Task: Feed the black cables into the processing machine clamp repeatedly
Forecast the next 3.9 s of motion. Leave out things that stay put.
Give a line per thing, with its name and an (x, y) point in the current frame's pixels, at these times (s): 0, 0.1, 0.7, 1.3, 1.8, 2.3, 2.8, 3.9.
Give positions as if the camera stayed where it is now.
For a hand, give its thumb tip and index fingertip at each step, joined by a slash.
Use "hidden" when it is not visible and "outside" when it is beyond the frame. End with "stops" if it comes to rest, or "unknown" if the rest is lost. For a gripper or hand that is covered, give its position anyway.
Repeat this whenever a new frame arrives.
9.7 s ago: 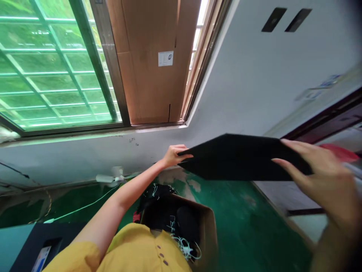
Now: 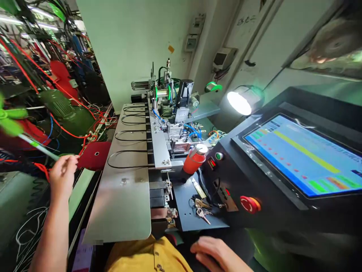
thin black cable: hidden (82, 185) (106, 174) (107, 183) (97, 173) (102, 171) stops
left hand: (82, 161)/(86, 160) (115, 167)/(115, 169) (172, 197)/(172, 200) (180, 200)/(178, 207) (166, 183)/(164, 191) (166, 182)/(165, 190) (167, 182)/(165, 189) (159, 185)/(158, 187)
right hand: (194, 243)/(189, 247) (186, 224)/(184, 230) (181, 201)/(179, 204) (186, 201)/(181, 205) (193, 201)/(191, 207) (186, 196)/(184, 202) (173, 180)/(176, 189) (181, 188)/(174, 182)

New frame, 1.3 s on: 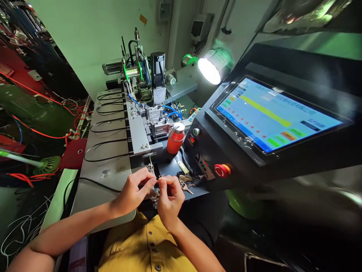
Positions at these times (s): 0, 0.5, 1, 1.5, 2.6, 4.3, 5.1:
thin black cable: (74, 180) (68, 172) (75, 168) (76, 167) (76, 165) hidden (87, 135)
left hand: (156, 180)/(156, 186) (147, 167)/(146, 174) (147, 166)/(147, 173) (148, 166)/(148, 172) (141, 170)/(141, 173) (97, 147)/(108, 150) (154, 174)/(154, 179)
right hand: (162, 179)/(158, 184) (172, 178)/(172, 183) (167, 175)/(166, 180) (153, 162)/(157, 170) (162, 168)/(155, 164) (178, 179)/(173, 176) (159, 173)/(159, 180)

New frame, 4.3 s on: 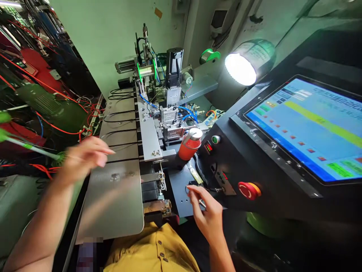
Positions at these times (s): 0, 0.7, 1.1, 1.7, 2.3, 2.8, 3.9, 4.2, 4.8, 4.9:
thin black cable: hidden (97, 182) (100, 187) (93, 180) (93, 180) (91, 177) (95, 158) stops
left hand: (106, 155)/(118, 157) (166, 186)/(165, 192) (167, 186)/(166, 192) (158, 174)/(157, 181) (158, 174)/(158, 177) (154, 178)/(160, 176) (80, 161)/(83, 163) (91, 169)/(87, 169) (80, 151)/(82, 149) (114, 155)/(117, 155)
right hand: (192, 194)/(187, 190) (172, 186)/(171, 193) (174, 187)/(171, 194) (183, 180)/(181, 185) (166, 171)/(168, 180) (172, 172)/(171, 179) unknown

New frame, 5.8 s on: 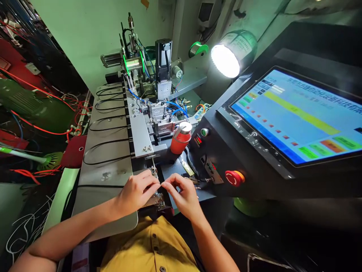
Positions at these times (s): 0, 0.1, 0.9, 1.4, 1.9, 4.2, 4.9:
thin black cable: (74, 188) (67, 199) (63, 199) (65, 196) (73, 189) hidden (89, 188)
left hand: (158, 184)/(158, 188) (160, 180)/(160, 186) (150, 169)/(150, 176) (151, 168)/(150, 175) (150, 174)/(156, 172) (133, 170)/(140, 169) (162, 183)/(161, 190)
right hand: (163, 182)/(165, 189) (166, 179)/(165, 183) (173, 174)/(172, 181) (158, 166)/(162, 175) (158, 165)/(160, 174) (184, 191)/(179, 187) (167, 183)/(166, 190)

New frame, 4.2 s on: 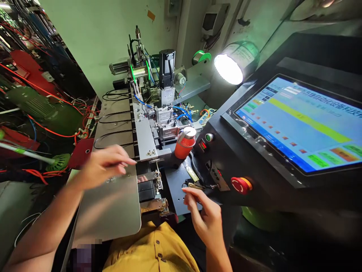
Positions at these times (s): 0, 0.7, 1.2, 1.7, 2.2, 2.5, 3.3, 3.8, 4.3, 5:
thin black cable: hidden (96, 189) (89, 181) (90, 180) (91, 179) (92, 179) (92, 180) (86, 174) (86, 176) (46, 174)
left hand: (138, 174)/(144, 172) (166, 187)/(164, 194) (153, 173)/(152, 181) (154, 173)/(154, 180) (154, 172)/(154, 181) (154, 173)/(155, 180) (154, 172)/(154, 180) (155, 178)/(159, 176) (148, 178)/(148, 179) (89, 162)/(95, 161)
right hand: (188, 197)/(182, 192) (171, 188)/(170, 195) (181, 181)/(177, 187) (174, 179)/(172, 186) (171, 176)/(170, 183) (169, 176)/(169, 184) (162, 171)/(165, 180) (161, 170)/(164, 180) (167, 177)/(160, 175) unknown

